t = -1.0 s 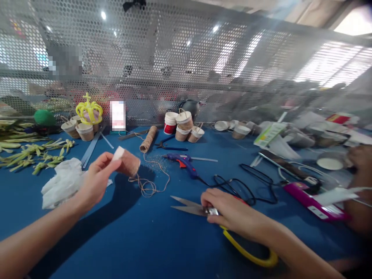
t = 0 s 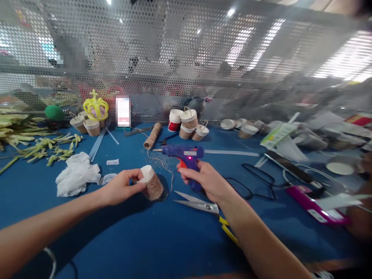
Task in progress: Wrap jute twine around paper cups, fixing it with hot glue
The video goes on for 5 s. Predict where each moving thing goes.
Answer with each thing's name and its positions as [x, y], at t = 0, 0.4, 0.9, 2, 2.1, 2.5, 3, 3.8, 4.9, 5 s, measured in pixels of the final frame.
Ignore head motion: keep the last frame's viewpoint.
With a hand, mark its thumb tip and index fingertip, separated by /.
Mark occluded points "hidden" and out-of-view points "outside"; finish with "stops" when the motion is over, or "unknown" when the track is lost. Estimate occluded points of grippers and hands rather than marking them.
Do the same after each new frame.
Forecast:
blue hot glue gun: [186, 156] [184, 178] [174, 186] [170, 179] [170, 179] [171, 179] [170, 175] [174, 173] [168, 176] [169, 176]
left hand: [146, 184]/[141, 187] [144, 185]/[139, 190] [142, 183]/[137, 187] [143, 181]/[140, 185] [143, 181]/[140, 185] [143, 182]/[140, 185] [143, 182]/[140, 185] [141, 182]/[144, 174] stops
right hand: [177, 168]/[176, 169] [174, 189]/[174, 193] [169, 192]/[168, 194] [171, 195]/[173, 197] [171, 195]/[173, 197] [172, 194]/[172, 195] [173, 190]/[172, 192] [176, 190]/[169, 192] [171, 190]/[170, 194] [171, 192]/[170, 194]

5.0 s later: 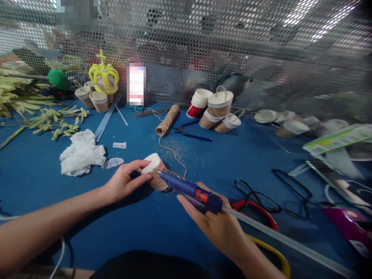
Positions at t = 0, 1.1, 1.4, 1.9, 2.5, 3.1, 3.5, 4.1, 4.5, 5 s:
blue hot glue gun: [194, 192] [199, 185] [197, 188] [196, 190] [201, 181] [200, 181] [199, 181] [199, 182] [198, 184] [198, 185]
right hand: [185, 196]/[183, 195] [193, 194]/[179, 190] [188, 197]/[178, 196] [186, 199]/[178, 196] [188, 188]/[193, 201] [188, 188]/[194, 202] [186, 188]/[182, 189] [186, 190]/[182, 190] [186, 192]/[182, 196] [187, 195]/[180, 194]

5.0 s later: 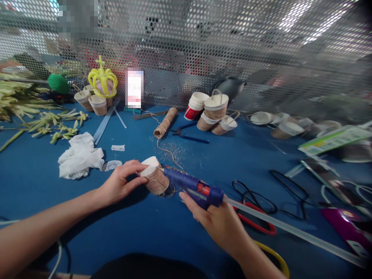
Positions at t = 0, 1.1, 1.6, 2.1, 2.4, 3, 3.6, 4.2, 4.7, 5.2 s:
twine-wrapped paper cup: [155, 176] [154, 176] [154, 176] [153, 175] [153, 175] [155, 176] [155, 177] [156, 176] [156, 188] [155, 195]
blue hot glue gun: [195, 187] [196, 189] [193, 191] [191, 194] [190, 194] [197, 181] [204, 149] [204, 156] stops
loose jute twine strand: [175, 161] [175, 161] [175, 161] [175, 161] [175, 161] [175, 161] [175, 161] [175, 161] [173, 197] [175, 203]
left hand: [146, 178]/[151, 170] [146, 179]/[151, 170] [146, 179]/[151, 171] [146, 179]/[152, 170] [146, 179]/[152, 171] [146, 178]/[151, 171] [146, 178]/[152, 172] [148, 177]/[153, 171] [150, 186]/[158, 178] [148, 190]/[158, 182]
right hand: [184, 196]/[178, 196] [186, 200]/[176, 197] [188, 203]/[179, 198] [182, 204]/[177, 200] [179, 203]/[177, 201] [185, 189]/[182, 192] [199, 152]/[201, 159] [165, 186]/[172, 181] [169, 176]/[169, 181] [169, 180]/[171, 185]

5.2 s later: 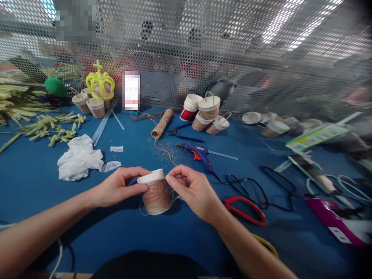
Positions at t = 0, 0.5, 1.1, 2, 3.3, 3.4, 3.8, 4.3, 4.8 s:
twine-wrapped paper cup: [155, 192] [153, 196] [152, 200] [151, 191] [149, 189] [149, 190] [145, 176] [145, 157] [146, 153]
loose jute twine strand: [173, 197] [175, 201] [174, 204] [160, 218] [160, 220] [160, 220] [162, 207] [163, 205] [177, 208]
left hand: [148, 187]/[157, 180] [146, 188]/[156, 179] [142, 189]/[150, 180] [155, 194]/[156, 187] [152, 192]/[147, 196] [152, 191]/[148, 195] [144, 176]/[140, 182] [138, 155]/[139, 157] [135, 153]/[137, 154]
right hand: [167, 177]/[169, 182] [168, 178]/[170, 184] [168, 182]/[172, 187] [161, 189]/[165, 195] [157, 191]/[160, 197] [157, 191]/[160, 197] [169, 179]/[166, 183] [174, 226]/[166, 229] [198, 161]/[197, 163]

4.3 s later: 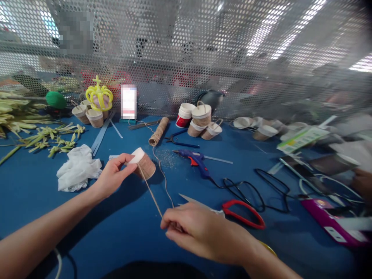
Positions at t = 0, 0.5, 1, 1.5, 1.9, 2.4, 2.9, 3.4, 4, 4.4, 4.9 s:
twine-wrapped paper cup: [143, 164] [144, 161] [152, 178] stops
blue hot glue gun: [195, 160] [195, 160] [194, 156] [183, 172] [178, 183] [176, 182] [175, 183] [176, 180] [173, 182] [173, 184] [176, 179]
loose jute twine strand: [162, 212] [175, 214] [176, 220] stops
left hand: [136, 163]/[137, 165] [134, 161]/[135, 163] [143, 179]/[141, 184] [144, 178]/[143, 183] [144, 177]/[143, 182] [144, 178]/[143, 182] [144, 178]/[143, 182] [144, 178]/[143, 182] [144, 178]/[143, 182] [143, 178]/[144, 181] [143, 179]/[148, 167]
right hand: [173, 232]/[166, 236] [194, 166]/[193, 169] [200, 164]/[199, 162] [177, 184]/[174, 183] [177, 194]/[176, 194] [176, 192]/[175, 194] [176, 190]/[174, 194] [177, 189]/[174, 194] [176, 191]/[173, 196] [175, 192]/[172, 199] [178, 188]/[174, 192]

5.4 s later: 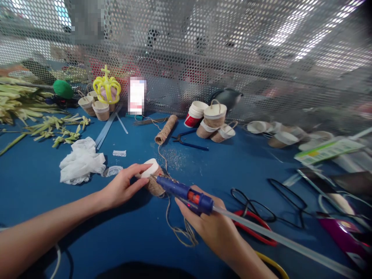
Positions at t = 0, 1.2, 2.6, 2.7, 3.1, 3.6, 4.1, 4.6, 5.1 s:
blue hot glue gun: [187, 195] [194, 190] [189, 195] [187, 195] [193, 188] [192, 189] [194, 187] [191, 191] [191, 190]
right hand: [181, 197]/[180, 205] [195, 205]/[180, 198] [183, 198]/[177, 203] [182, 199]/[177, 204] [200, 203]/[178, 198] [199, 204]/[175, 198] [197, 201]/[176, 194] [194, 205]/[179, 198] [193, 205]/[178, 199]

